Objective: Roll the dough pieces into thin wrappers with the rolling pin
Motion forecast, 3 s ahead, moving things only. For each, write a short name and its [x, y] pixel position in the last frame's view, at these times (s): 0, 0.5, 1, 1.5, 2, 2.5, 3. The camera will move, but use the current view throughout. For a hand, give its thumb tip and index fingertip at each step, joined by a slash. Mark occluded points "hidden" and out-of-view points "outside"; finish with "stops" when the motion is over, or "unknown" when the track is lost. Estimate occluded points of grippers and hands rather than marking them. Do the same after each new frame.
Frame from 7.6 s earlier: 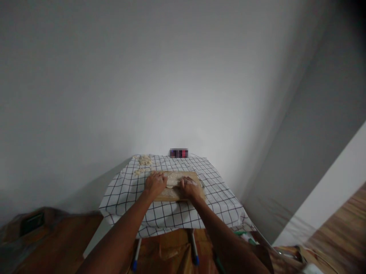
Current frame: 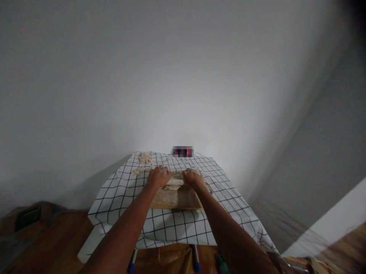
floured rolling pin: [177, 182] [176, 179] [177, 180] [177, 185] [176, 190] [176, 190] [177, 184]
flattened dough piece: [172, 187] [172, 187] [172, 187] [175, 180] [175, 182] [175, 182] [174, 188]
left hand: [168, 172]/[166, 173] [168, 168]/[165, 170] [166, 171]/[164, 169] [166, 178]/[166, 178] [166, 183]/[167, 180] [166, 184]/[167, 180] [169, 175]/[169, 174]
right hand: [186, 174]/[185, 176] [186, 171]/[186, 173] [187, 176]/[185, 176] [186, 185]/[186, 184] unknown

